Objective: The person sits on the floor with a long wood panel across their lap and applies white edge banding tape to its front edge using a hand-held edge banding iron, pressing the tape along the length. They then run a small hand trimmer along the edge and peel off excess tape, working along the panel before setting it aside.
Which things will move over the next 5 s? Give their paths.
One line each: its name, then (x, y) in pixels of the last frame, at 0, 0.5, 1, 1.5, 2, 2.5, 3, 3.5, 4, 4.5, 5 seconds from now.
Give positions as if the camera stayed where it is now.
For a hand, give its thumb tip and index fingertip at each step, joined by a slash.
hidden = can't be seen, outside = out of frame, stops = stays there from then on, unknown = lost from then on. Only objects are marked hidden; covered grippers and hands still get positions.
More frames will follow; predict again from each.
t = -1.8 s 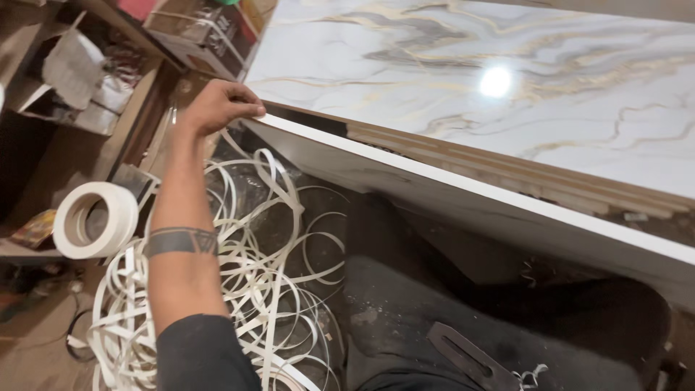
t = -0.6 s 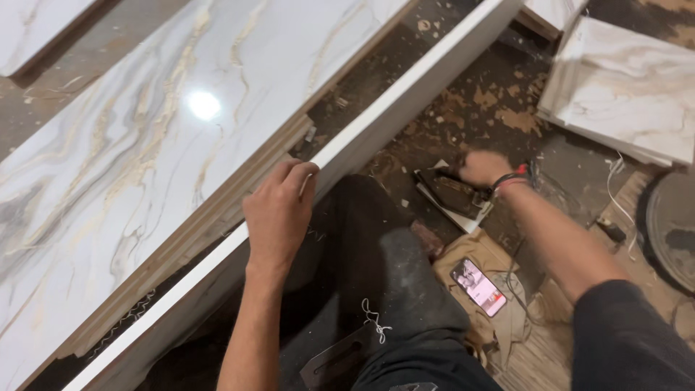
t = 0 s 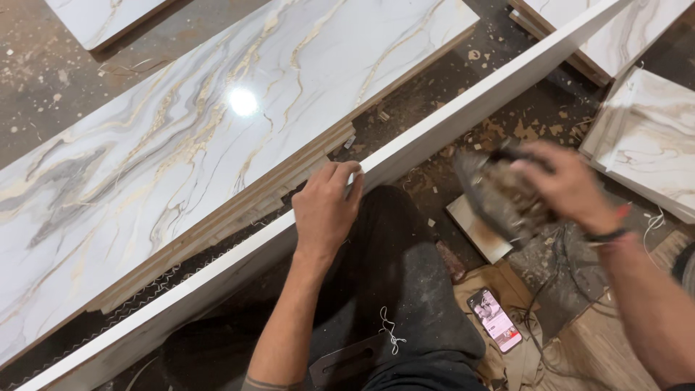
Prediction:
metal iron with black handle: (503, 198) (458, 106) (340, 168) (193, 275) (250, 234) (436, 106) (197, 292) (328, 183) (395, 139) (266, 222) (268, 221)
long marble-patterned wood panel: (407, 150) (391, 157) (321, 207) (308, 227) (231, 276) (309, 212) (330, 196) (288, 225) (286, 226) (226, 267) (228, 266)
white edge banding strip: (201, 278) (160, 300) (92, 340) outside outside outside outside outside outside outside outside
left hand: (359, 174)/(356, 170) (356, 173)/(352, 170) (298, 211)/(289, 208) (166, 311)/(154, 308) (143, 324)/(129, 325) (146, 314)/(137, 313) (142, 321)/(131, 315) (126, 325)/(115, 319) (141, 313)/(131, 306) (134, 318)/(127, 307) (154, 304)/(145, 286)
right hand: (515, 166)/(509, 152) (451, 61)/(449, 50) (319, 129)/(323, 112) (150, 248)/(147, 216) (230, 214)/(214, 176) (433, 71)/(426, 53) (153, 276)/(146, 233) (311, 157)/(306, 119) (364, 128)/(361, 99) (250, 200)/(238, 167) (254, 204)/(244, 165)

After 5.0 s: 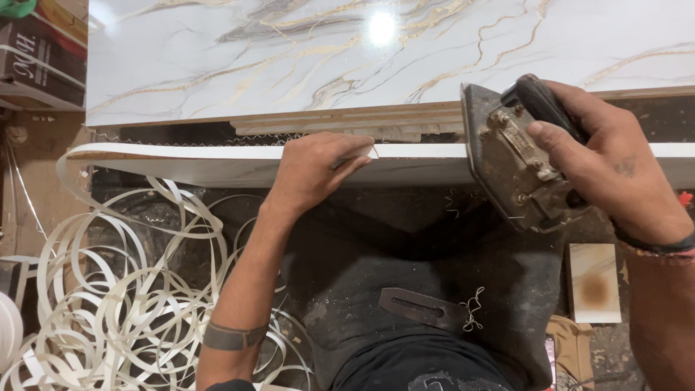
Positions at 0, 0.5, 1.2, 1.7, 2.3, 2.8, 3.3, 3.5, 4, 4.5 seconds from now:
metal iron with black handle: (519, 154) (626, 159) (450, 155) (407, 159) (449, 158) (648, 147) (452, 157) (527, 156) outside (638, 270)
long marble-patterned wood panel: (451, 169) (508, 168) (398, 175) (363, 179) (397, 175) (516, 172) (589, 162) (644, 166) (623, 168) (647, 166)
white edge banding strip: (217, 152) (216, 154) (205, 159) (197, 160) (202, 160) (219, 159) (233, 156) (252, 157) (276, 163) (291, 162)
left hand: (369, 160)/(369, 141) (370, 159)/(370, 141) (367, 165)/(361, 150) (362, 164)/(348, 154) (367, 170)/(366, 146) (378, 163)/(374, 148) (379, 164)/(378, 147) stops
right hand: (533, 131)/(536, 89) (646, 129)/(644, 105) (457, 121)/(452, 86) (411, 123)/(409, 86) (458, 123)/(459, 84) (680, 109)/(682, 92) (452, 117)/(456, 75) (532, 116)/(532, 71) outside (640, 251)/(651, 246)

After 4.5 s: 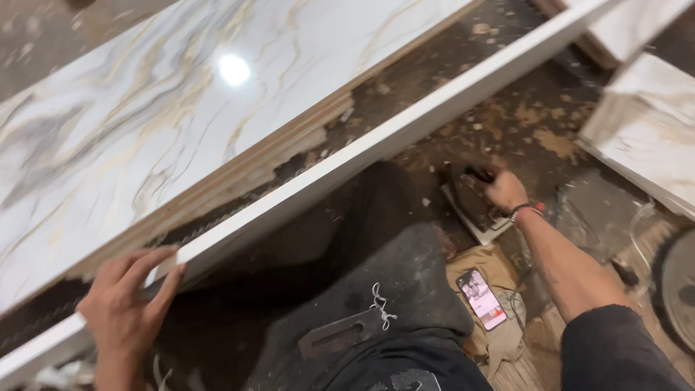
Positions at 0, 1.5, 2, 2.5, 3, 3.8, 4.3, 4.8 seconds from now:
metal iron with black handle: (474, 195) (456, 202) stops
long marble-patterned wood panel: (375, 147) (142, 231) (264, 178) (289, 164) (127, 280) (109, 328) stops
white edge banding strip: (49, 340) outside (7, 345) (6, 346) outside outside outside outside
white edge banding strip: (456, 85) (456, 85) (456, 85) (456, 85) (456, 85) (322, 168) (337, 159) (330, 164)
left hand: (180, 264)/(168, 253) (152, 264)/(141, 253) (162, 266)/(150, 254) (165, 264)/(152, 252) (158, 275)/(141, 262) (130, 292)/(111, 277) (137, 290)/(118, 274) (142, 285)/(124, 265)
right hand: (468, 179)/(475, 169) (357, 116)/(344, 104) (351, 118)/(338, 108) (228, 195)/(205, 189) (382, 93)/(379, 79) (164, 280)/(151, 258) (191, 240)/(176, 225) (181, 277)/(157, 252)

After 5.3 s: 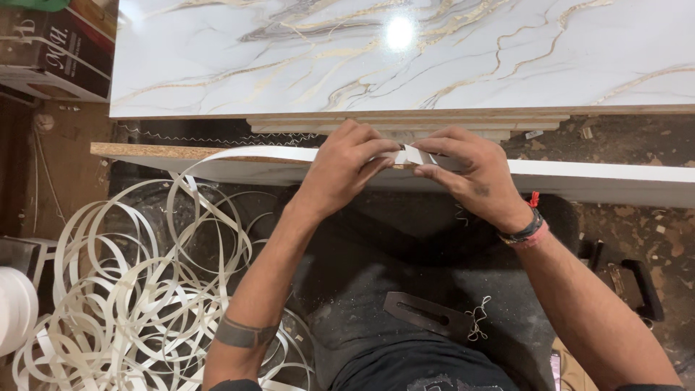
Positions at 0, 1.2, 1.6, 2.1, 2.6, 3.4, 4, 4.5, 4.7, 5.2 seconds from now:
metal iron with black handle: (621, 282) (621, 282) (621, 282) (621, 282) (621, 282) (619, 292) (609, 302) (382, 228) (341, 202) (337, 189)
long marble-patterned wood panel: (538, 185) (538, 185) (538, 185) (538, 185) (538, 185) (626, 176) (502, 224) (433, 260) (398, 252) (375, 264)
white edge banding strip: (261, 151) (261, 155) (255, 155) (254, 156) (308, 159) (297, 155) (270, 164) (231, 179) (226, 180) (302, 172)
white edge banding strip: (581, 171) (582, 171) (576, 170) (590, 173) (658, 169) (614, 164) stops
left hand: (389, 163)/(393, 148) (399, 172)/(397, 125) (390, 171)/(387, 153) (383, 172)/(375, 157) (439, 174)/(432, 158) (400, 168)/(392, 153) (376, 175)/(372, 160) (327, 178)/(319, 163) (323, 179)/(315, 161) (299, 179)/(291, 163)
right hand: (416, 172)/(417, 144) (408, 174)/(412, 155) (402, 173)/(410, 156) (406, 173)/(414, 159) (465, 176)/(470, 155) (637, 273)/(648, 266) (642, 293)/(639, 265) (402, 190)/(408, 146) (345, 153)/(362, 114) (330, 134)/(352, 107)

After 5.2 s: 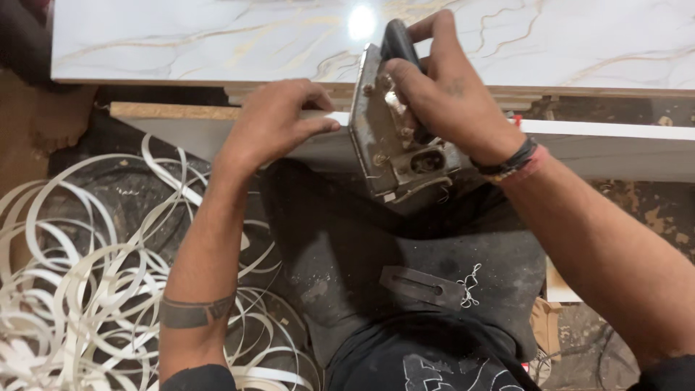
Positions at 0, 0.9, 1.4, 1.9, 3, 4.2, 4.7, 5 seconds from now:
metal iron with black handle: (400, 125) (350, 113) (277, 99) (163, 90) (88, 96) (121, 100) (159, 102) (95, 100)
long marble-patterned wood panel: (548, 150) (524, 154) (382, 146) (309, 145) (261, 156) (270, 159) (292, 160) (248, 149)
white edge banding strip: (339, 118) (301, 113) (221, 100) (146, 93) (103, 139) (99, 101) (124, 95) (81, 106)
left hand: (337, 126)/(325, 109) (285, 121)/(278, 108) (195, 108)/(184, 96) (133, 95)/(135, 83) (93, 88)/(124, 87) (105, 106)/(108, 70) (80, 89)/(108, 75) (32, 92)/(93, 67)
right hand: (393, 65)/(412, 39) (344, 54)/(364, 25) (264, 38)/(282, 8) (139, 28)/outside (69, 21)/outside (94, 29)/outside (142, 39)/(156, 0) (50, 26)/outside

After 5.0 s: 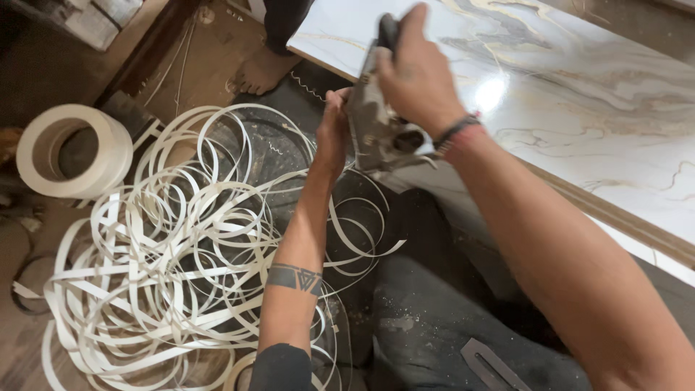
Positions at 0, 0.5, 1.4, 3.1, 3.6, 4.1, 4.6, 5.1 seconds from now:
metal iron with black handle: (382, 109) (481, 160) (433, 145) (667, 293) outside outside outside hidden
long marble-patterned wood panel: (467, 201) outside (687, 301) outside outside outside outside outside
white edge banding strip: (343, 100) (403, 122) (384, 112) (455, 167) (469, 175) (483, 182) (575, 188) (575, 188)
left hand: (328, 78)/(365, 75) (370, 90)/(382, 80) (358, 88)/(389, 82) (373, 98)/(387, 96) unknown
right hand: (379, 42)/(409, 10) (470, 107)/(502, 76) (416, 64)/(449, 36) (675, 239)/(691, 222) outside outside outside outside

